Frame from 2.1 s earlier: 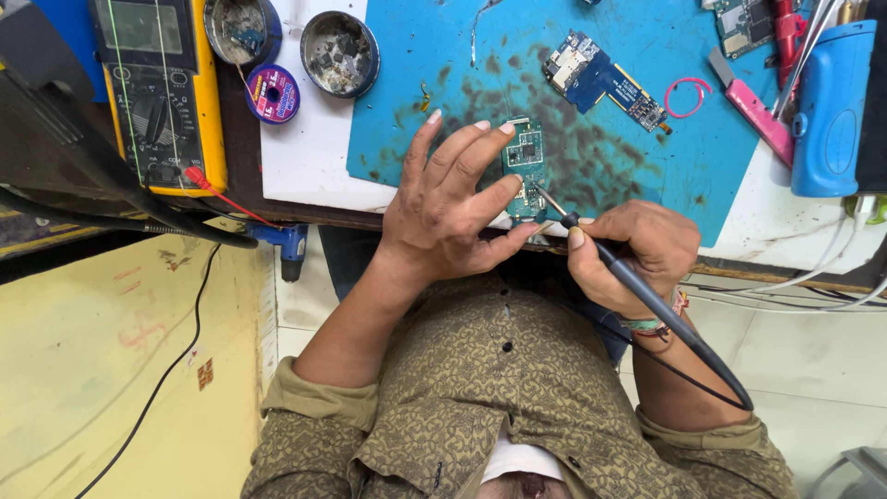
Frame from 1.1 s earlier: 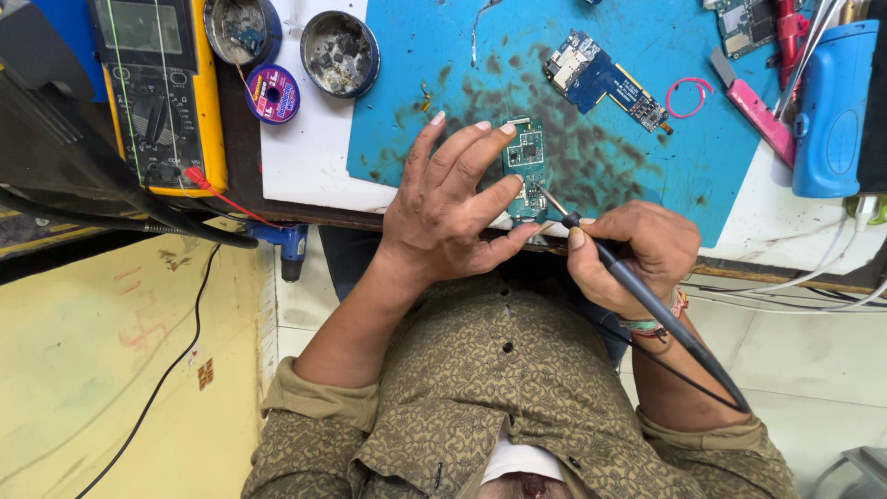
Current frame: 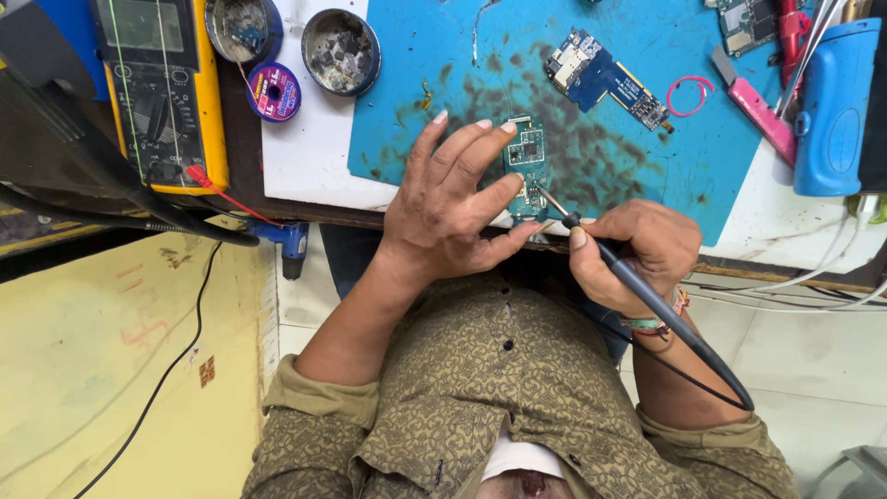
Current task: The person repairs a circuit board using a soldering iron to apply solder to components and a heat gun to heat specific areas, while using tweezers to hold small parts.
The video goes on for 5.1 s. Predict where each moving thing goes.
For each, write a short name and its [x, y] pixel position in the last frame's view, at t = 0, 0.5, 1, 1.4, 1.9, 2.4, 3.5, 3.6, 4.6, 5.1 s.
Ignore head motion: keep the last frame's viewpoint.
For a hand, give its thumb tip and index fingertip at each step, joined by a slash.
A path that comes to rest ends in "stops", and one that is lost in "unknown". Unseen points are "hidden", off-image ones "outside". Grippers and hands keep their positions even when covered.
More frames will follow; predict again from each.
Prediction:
right hand: [577, 228]/[594, 229] [574, 227]/[593, 229] [574, 227]/[593, 228] [592, 210]/[613, 198] [584, 213]/[601, 208] [565, 222]/[581, 220] [560, 219]/[577, 215] stops

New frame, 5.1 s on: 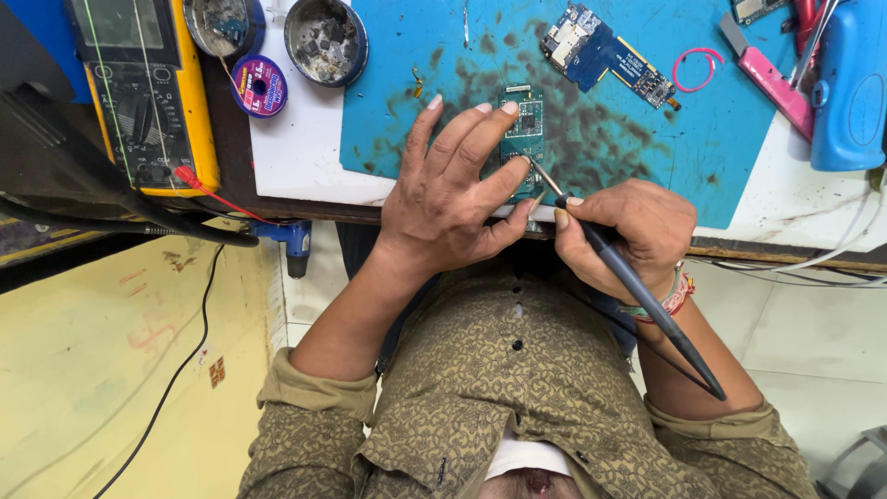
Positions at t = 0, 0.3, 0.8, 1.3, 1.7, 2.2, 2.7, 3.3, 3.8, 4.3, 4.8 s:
right hand: [562, 212]/[579, 207] [565, 210]/[585, 206] [563, 211]/[580, 207] [563, 212]/[581, 209] [564, 210]/[581, 208] [564, 211]/[581, 206] [564, 211]/[581, 207] [565, 210]/[582, 206] [564, 211]/[582, 207] [564, 210]/[581, 205] [579, 207]/[601, 207]

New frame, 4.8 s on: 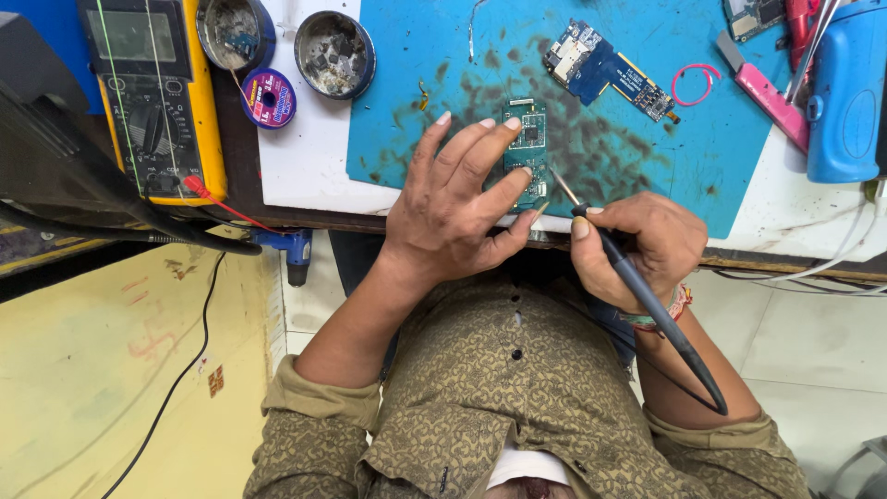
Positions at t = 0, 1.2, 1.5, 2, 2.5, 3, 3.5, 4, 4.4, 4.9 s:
black soldering iron: [636, 283] [640, 279] [653, 280] [657, 281] [636, 272] [671, 283] [634, 262] [646, 286] [662, 295] [661, 290]
green circuit board: [527, 154] [529, 156] [525, 158] [499, 154] [517, 166] [528, 173] [538, 166] stops
left hand: [533, 211]/[522, 172] [515, 208]/[517, 160] [490, 188]/[541, 135] [511, 179]/[461, 147] [512, 239]/[482, 182] [529, 236]/[513, 133] [558, 245]/[514, 107] [549, 229]/[530, 122] [544, 226]/[536, 135] [541, 226]/[534, 152]
right hand: [579, 216]/[601, 216] [591, 216]/[608, 213] [607, 216]/[628, 211] [614, 217]/[635, 209] [590, 213]/[614, 204] [637, 211]/[662, 199] [590, 202]/[609, 193] [592, 222]/[606, 220] [602, 231]/[619, 232] [602, 223]/[618, 224]

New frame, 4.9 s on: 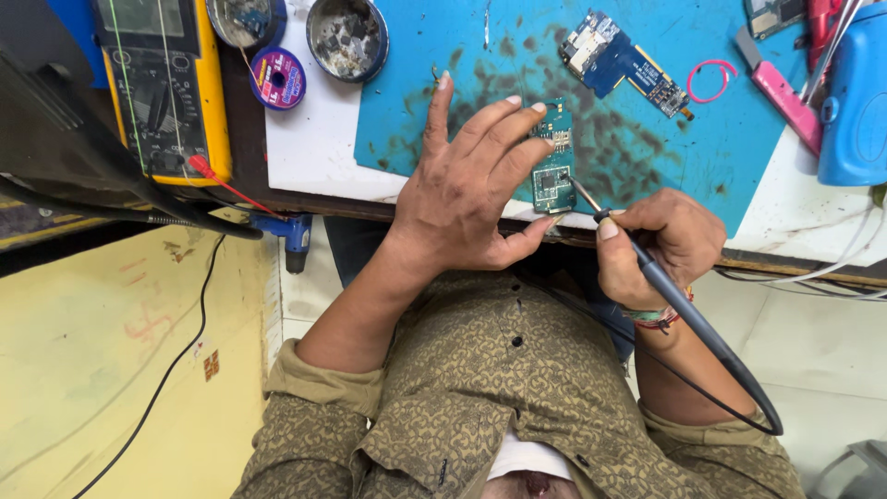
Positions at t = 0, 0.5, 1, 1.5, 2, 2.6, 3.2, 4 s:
black soldering iron: [667, 288] [659, 288] [664, 292] [664, 291] [652, 286] [659, 291] [657, 279] [699, 309]
right hand: [610, 219]/[626, 220] [605, 220]/[621, 222] [607, 223]/[625, 226] [606, 222]/[623, 224] [599, 219]/[617, 221] [605, 222]/[623, 223] [612, 211]/[629, 210] [637, 223]/[651, 220]

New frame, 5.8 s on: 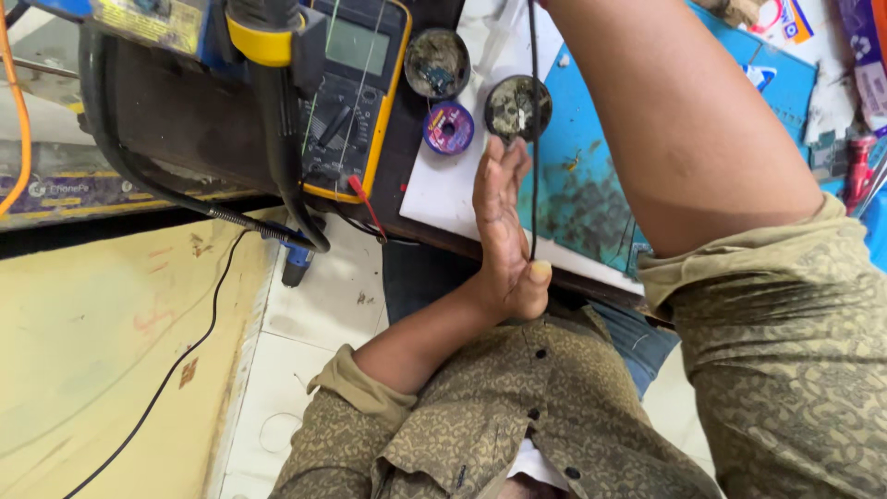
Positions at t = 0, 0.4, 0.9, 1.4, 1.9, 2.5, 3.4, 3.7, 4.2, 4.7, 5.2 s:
left hand: [545, 267]/[486, 161] [537, 270]/[478, 167] [664, 291]/[660, 218] [659, 260]/[656, 204] [654, 307]/[689, 202] [657, 310]/[670, 198] [664, 273]/[697, 210] [660, 271]/[680, 212] stops

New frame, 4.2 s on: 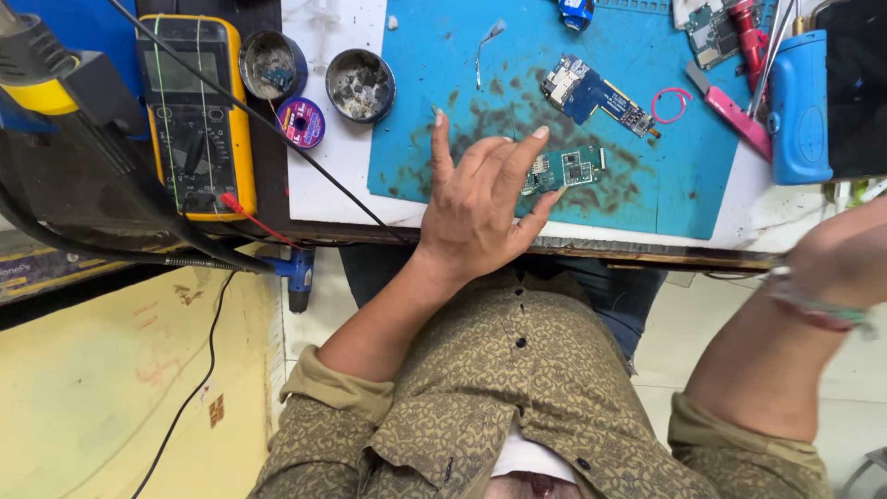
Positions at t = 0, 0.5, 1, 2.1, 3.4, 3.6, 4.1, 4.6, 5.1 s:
blue-handled tool with metal tip: [800, 108] [800, 108] [813, 103] [589, 150] [576, 150] [578, 151] [574, 146] [579, 141] [577, 152]
left hand: [552, 197]/[534, 128] [554, 195]/[543, 129] [555, 196]/[541, 126] [551, 196]/[539, 156] [550, 194]/[538, 163] stops
right hand: [723, 163]/[741, 145] [613, 185]/[613, 175] [801, 149]/[858, 105] [568, 159]/[601, 119] [560, 162]/[590, 125] [564, 162]/[593, 125] [562, 158]/[591, 121] [572, 154]/[597, 117] [562, 165]/[591, 128]

